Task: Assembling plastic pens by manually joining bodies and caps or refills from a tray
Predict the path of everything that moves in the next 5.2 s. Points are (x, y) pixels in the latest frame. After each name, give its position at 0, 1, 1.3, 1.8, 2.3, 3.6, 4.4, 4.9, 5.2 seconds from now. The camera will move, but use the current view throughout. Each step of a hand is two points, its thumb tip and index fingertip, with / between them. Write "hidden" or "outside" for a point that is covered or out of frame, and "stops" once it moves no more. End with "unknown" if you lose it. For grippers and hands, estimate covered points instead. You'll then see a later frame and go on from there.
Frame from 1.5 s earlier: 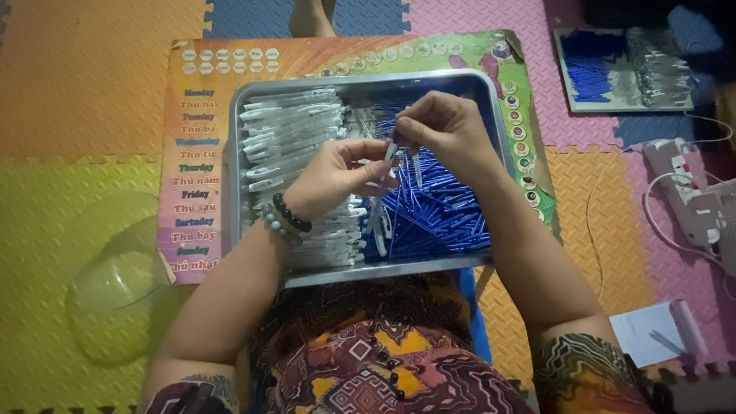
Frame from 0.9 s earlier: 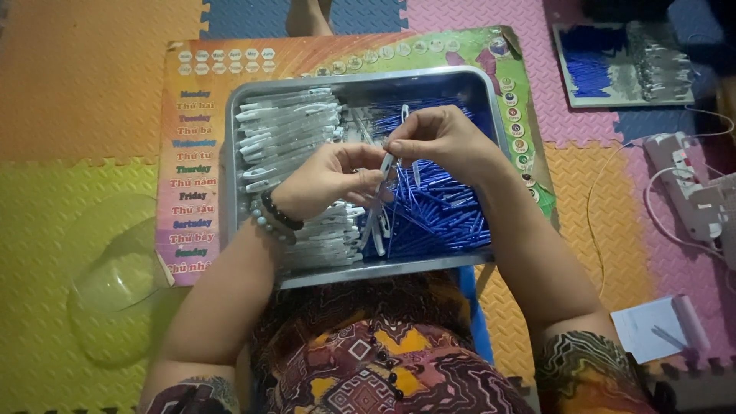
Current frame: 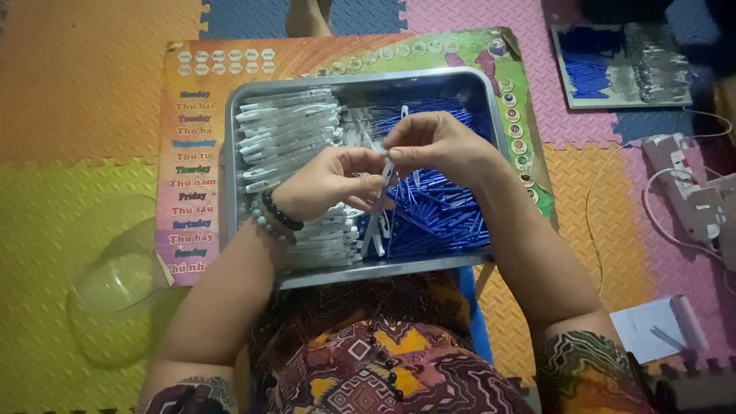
clear pen barrel with white clip: (378, 204) (378, 210) (379, 208) (376, 200) (377, 200) (119, 271) hidden hidden hidden
clear pen barrel with white clip: (405, 113) (405, 113) (405, 113) (405, 113) (405, 113) (405, 113) (405, 113) (407, 156) (408, 152)
left hand: (384, 180)/(392, 164) (385, 188)/(395, 172) (386, 182)/(394, 168) (380, 173)/(389, 161) (381, 174)/(389, 160) (128, 277)/(118, 253) (290, 194)/(304, 185) (350, 161)/(363, 170) (359, 136)/(366, 135)
right hand: (388, 156)/(388, 152) (387, 168)/(396, 165) (381, 157)/(397, 162) (389, 146)/(389, 150) (386, 150)/(388, 153) (485, 151)/(496, 101) (386, 169)/(393, 167) (409, 126)/(408, 121) (408, 137)/(413, 129)

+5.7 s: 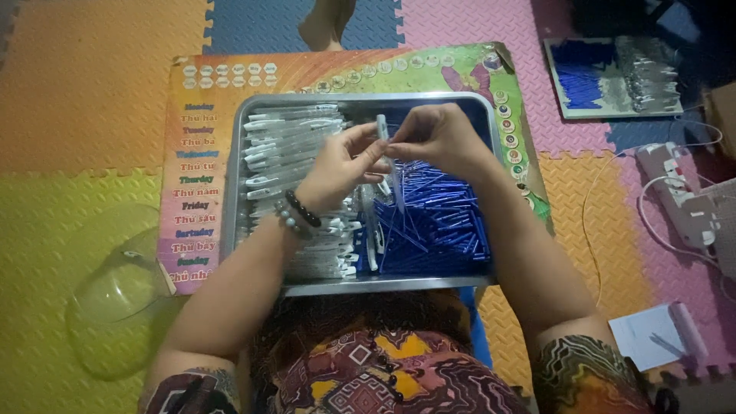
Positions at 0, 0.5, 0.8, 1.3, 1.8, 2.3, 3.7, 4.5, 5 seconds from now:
clear pen barrel with white clip: (390, 161) (383, 182) (380, 179) (359, 160) (365, 172) (366, 173) (373, 184) (359, 160) (362, 171)
left hand: (384, 140)/(383, 123) (385, 158)/(394, 146) (384, 158)/(392, 144) (366, 139)/(366, 101) (372, 155)/(373, 127) (373, 157)/(376, 130) (377, 168)/(385, 143) (360, 140)/(362, 107) (367, 147)/(372, 122)
right hand: (389, 155)/(394, 142) (391, 124)/(402, 110) (386, 140)/(390, 133) (395, 182)/(410, 179) (396, 147)/(392, 142) (397, 121)/(391, 119) (393, 115)/(394, 100) (409, 210)/(397, 207) (400, 135)/(389, 126)

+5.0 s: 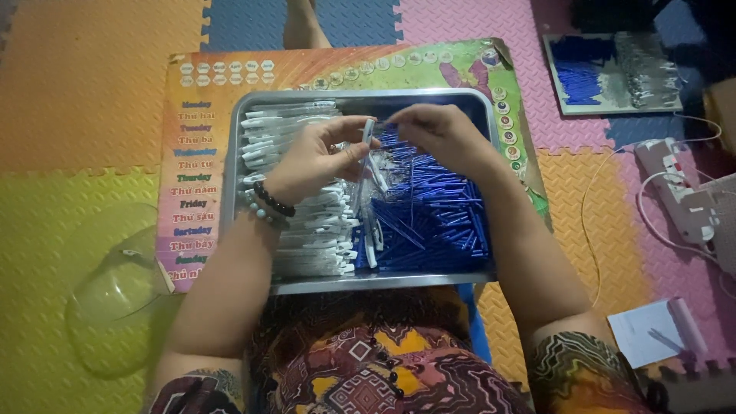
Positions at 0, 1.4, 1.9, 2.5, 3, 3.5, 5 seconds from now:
clear pen barrel with white clip: (362, 167) (373, 181) (376, 180) (376, 182) (376, 183) (365, 164) (130, 270)
left hand: (367, 143)/(373, 118) (380, 164)/(388, 147) (377, 161)/(388, 146) (378, 162)/(390, 146) (379, 161)/(390, 147) (365, 142)/(371, 104) (137, 269)/(140, 259)
right hand: (400, 131)/(390, 123) (395, 122)/(393, 115) (396, 122)/(391, 120) (389, 135)/(388, 136) (388, 135)/(387, 135) (401, 131)/(399, 125) (388, 154)/(389, 145)

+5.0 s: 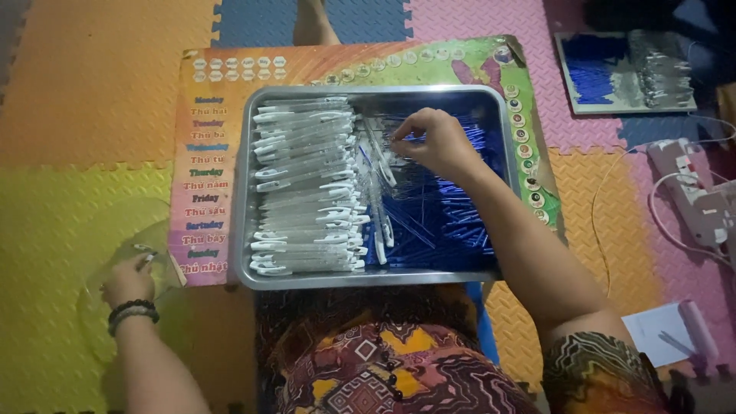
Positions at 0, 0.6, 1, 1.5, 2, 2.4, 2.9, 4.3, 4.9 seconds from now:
clear pen barrel with white clip: (378, 155) (378, 155) (384, 159) (394, 171) (389, 172) (382, 164) (375, 163) (383, 166) (360, 147)
left hand: (147, 265)/(150, 255) (333, 135)/(343, 136) (379, 163)/(383, 165) (390, 171)/(397, 134) (386, 166)/(393, 133) (381, 158)/(386, 116) (371, 148)/(372, 108) (381, 155)/(387, 118) (352, 129)/(353, 88)
right hand: (396, 152)/(397, 143) (406, 127)/(402, 115) (425, 99)/(426, 81) (405, 114)/(412, 99) (399, 131)/(399, 120) (421, 161)/(414, 158) (416, 157)/(412, 151) (400, 124)/(386, 113) (394, 191)/(395, 186)

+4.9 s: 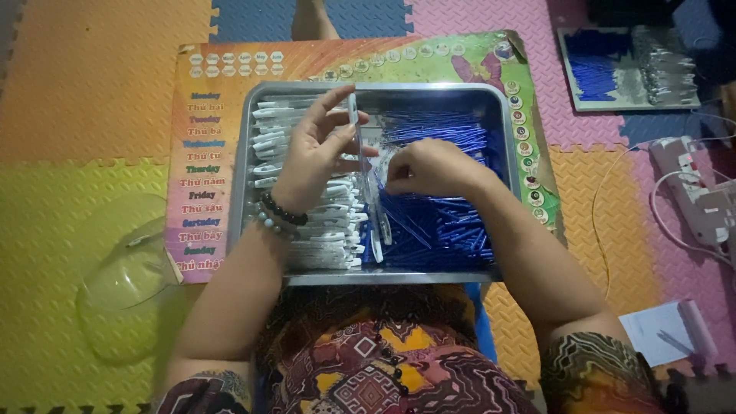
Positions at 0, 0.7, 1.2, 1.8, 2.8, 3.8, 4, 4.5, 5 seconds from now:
clear pen barrel with white clip: (359, 144) (381, 177) (376, 169) (381, 181) stops
blue plastic pen insert: hidden (412, 109) (395, 122) (401, 129) (401, 125) (399, 136) (398, 136) (397, 133) hidden
left hand: (351, 125)/(352, 84) (384, 163)/(393, 134) (378, 152)/(385, 126) (383, 168)/(394, 144) stops
right hand: (393, 189)/(394, 183) (415, 108)/(415, 81) (405, 126)/(398, 116) (401, 137)/(399, 117) (408, 117)/(398, 108) (399, 132)/(395, 135) (401, 133)/(397, 135) (402, 130)/(396, 129) (402, 134)/(403, 139)

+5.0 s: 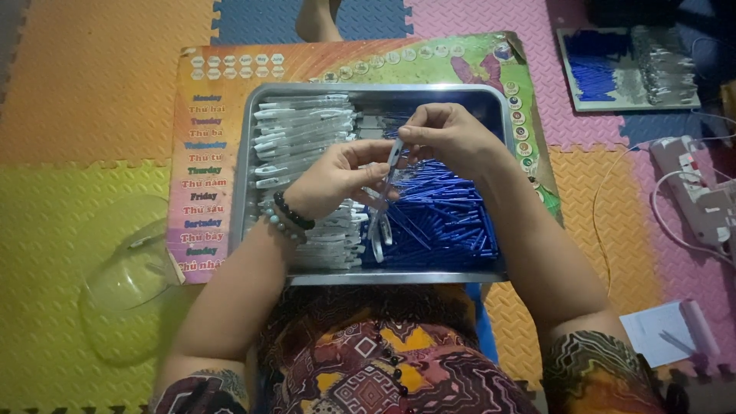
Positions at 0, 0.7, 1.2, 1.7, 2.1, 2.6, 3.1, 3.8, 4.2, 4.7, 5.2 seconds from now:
clear pen barrel with white clip: (385, 184) (386, 185) (387, 189) (386, 184) (242, 109) (78, 230) hidden hidden hidden hidden hidden
clear pen barrel with white clip: (385, 229) (385, 229) (385, 229) (385, 229) (385, 229) (385, 229) (385, 229) (394, 222) (421, 212) (408, 135) (403, 151)
left hand: (385, 166)/(398, 145) (388, 166)/(403, 146) (388, 169)/(402, 148) (388, 166)/(401, 143) (234, 135)/(220, 57) (94, 227)/(89, 237) (108, 155)/(106, 145) (379, 236)/(388, 238) (404, 224)/(408, 219) (363, 126)/(366, 104) (376, 146)/(375, 126)
right hand: (402, 133)/(404, 138) (403, 129)/(401, 137) (401, 132)/(409, 141) (398, 126)/(405, 135) (407, 126)/(407, 123) (410, 168)/(401, 163) (403, 170)/(400, 162) (399, 159)/(396, 157) (399, 151)/(394, 149) (397, 145)/(393, 138) (388, 118)/(387, 105)

